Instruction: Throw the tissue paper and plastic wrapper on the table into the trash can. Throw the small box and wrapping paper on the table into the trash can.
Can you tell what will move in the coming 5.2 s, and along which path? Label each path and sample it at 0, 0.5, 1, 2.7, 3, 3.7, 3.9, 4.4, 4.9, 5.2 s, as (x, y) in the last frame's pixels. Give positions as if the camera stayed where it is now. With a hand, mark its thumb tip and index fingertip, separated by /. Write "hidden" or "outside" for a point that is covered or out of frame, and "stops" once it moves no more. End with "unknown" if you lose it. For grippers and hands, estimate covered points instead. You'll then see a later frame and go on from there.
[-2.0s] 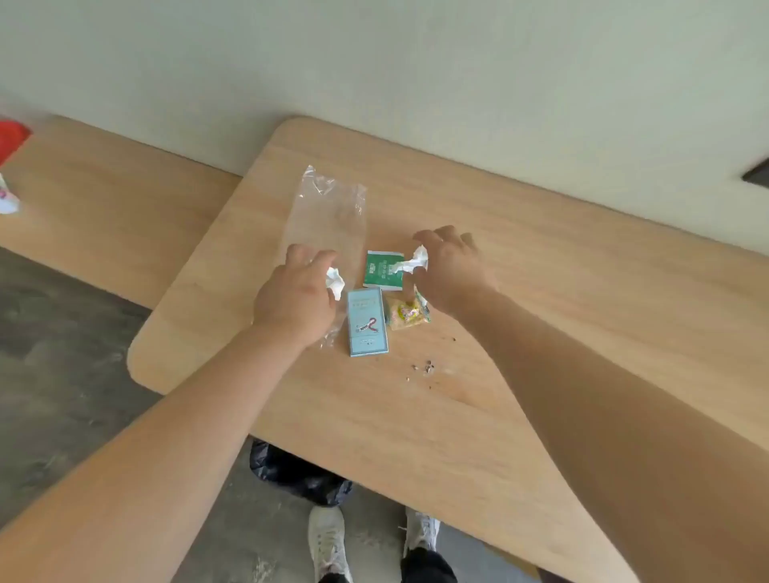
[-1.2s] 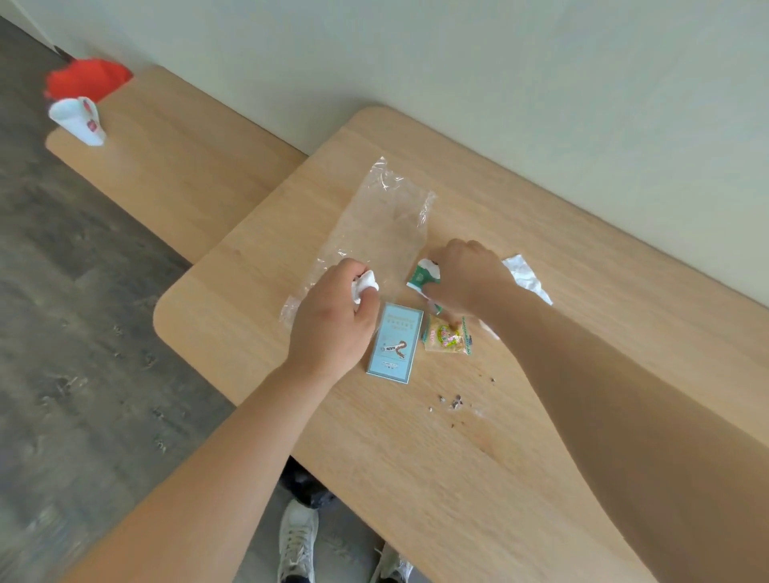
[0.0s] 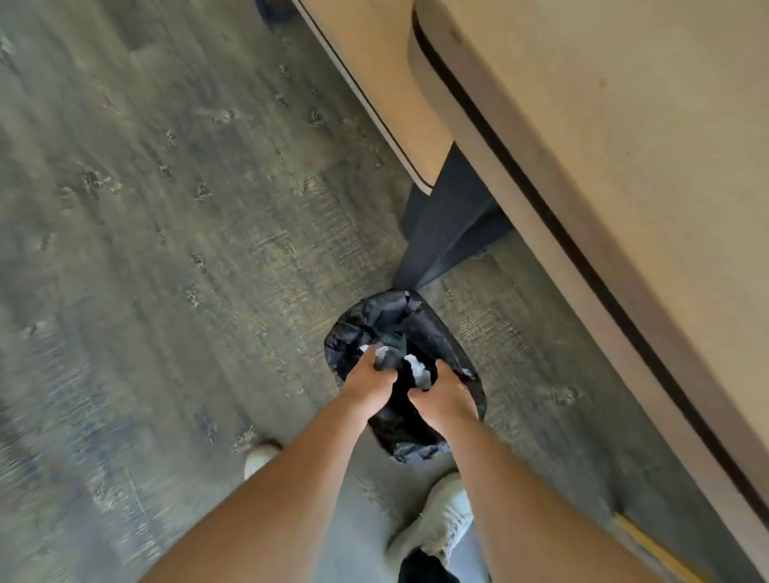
clear plastic wrapper: outside outside outside hidden (313, 338) (399, 366) (400, 366) hidden hidden hidden
large crumpled white paper: outside outside outside hidden (379, 307) hidden hidden hidden hidden hidden
left hand: (392, 370)/(376, 343) (473, 130)/(538, 95) unknown
right hand: (413, 387)/(440, 357) (621, 323)/(596, 320) unknown

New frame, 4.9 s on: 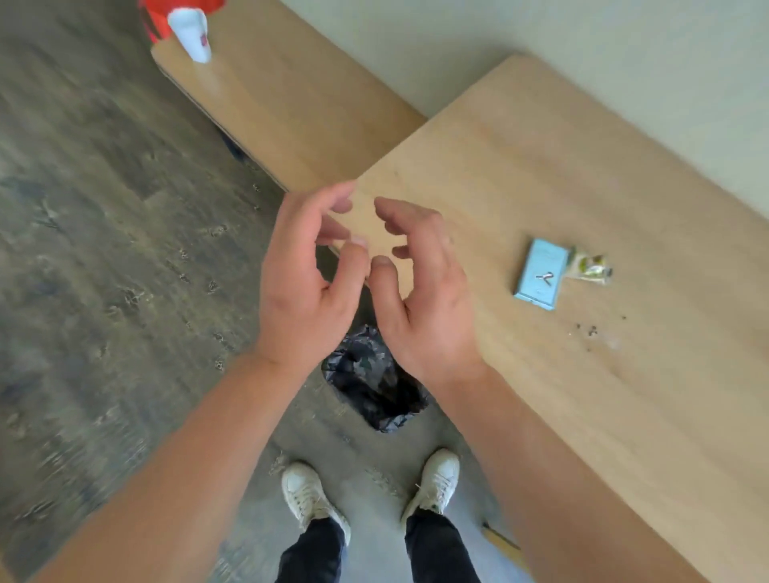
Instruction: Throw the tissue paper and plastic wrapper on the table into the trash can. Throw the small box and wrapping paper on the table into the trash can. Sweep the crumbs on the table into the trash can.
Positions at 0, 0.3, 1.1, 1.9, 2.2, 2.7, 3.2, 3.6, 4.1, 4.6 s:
small light blue box: (542, 274) (542, 274) (514, 269) (380, 277) (316, 335) (369, 389) (379, 387) (358, 449) stops
yellow snack wrapper: (589, 267) (589, 267) (589, 267) (468, 271) (348, 347) (380, 381) (368, 368) (368, 368) hidden hidden
trash can with black liner: (375, 379) (375, 379) (375, 379) (375, 379) (375, 379) (375, 379) (375, 379) (375, 376) (348, 392) (348, 445)
left hand: (348, 238)/(348, 193) (542, 237)/(545, 183) (565, 283)/(543, 238) (428, 271)/(407, 240) (323, 331)/(307, 303) (356, 377)/(354, 374) (359, 380)/(354, 380) (342, 397)/(337, 393) (309, 408)/(313, 407) (279, 442)/(281, 438)
right hand: (392, 259)/(389, 211) (597, 251)/(605, 199) (620, 274)/(616, 236) (476, 274)/(464, 252) (353, 349)/(345, 330) (382, 382)/(376, 371) (391, 382)/(392, 373) (384, 374)/(380, 364) (356, 371)/(349, 360) (384, 389)/(388, 408)

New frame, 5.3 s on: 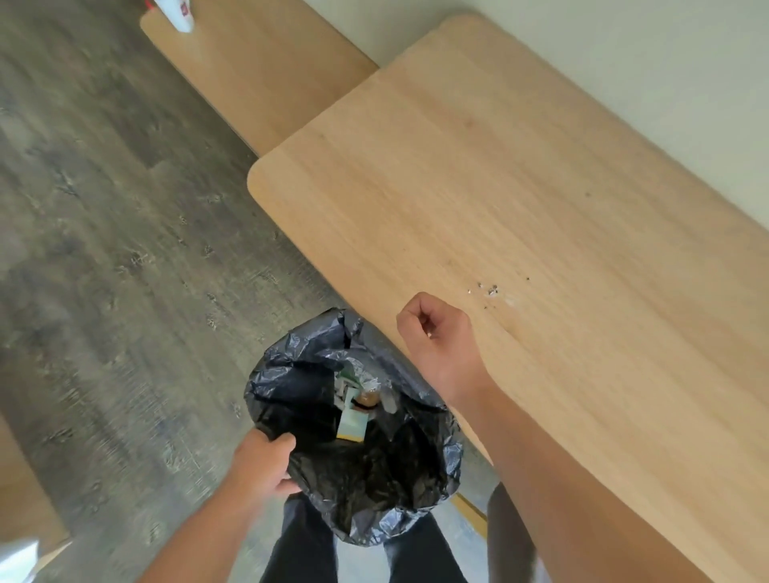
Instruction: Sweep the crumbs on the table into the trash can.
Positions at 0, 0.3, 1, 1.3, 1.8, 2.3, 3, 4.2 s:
small dark crumbs: (491, 290) (491, 290) (491, 290) (491, 290) (472, 293) hidden hidden hidden
left hand: (289, 449)/(283, 447) (289, 447)/(290, 439) (288, 442)/(285, 439) (289, 441)/(293, 440) (285, 450)/(288, 452) (297, 444)/(298, 447) (309, 432)/(309, 429) (296, 432)/(297, 432)
right hand: (407, 317)/(405, 334) (435, 322)/(439, 340) (548, 246)/(531, 220) (505, 268)/(489, 239) (480, 283)/(466, 252) (415, 339)/(398, 300) (365, 390)/(352, 346) (349, 444)/(346, 440)

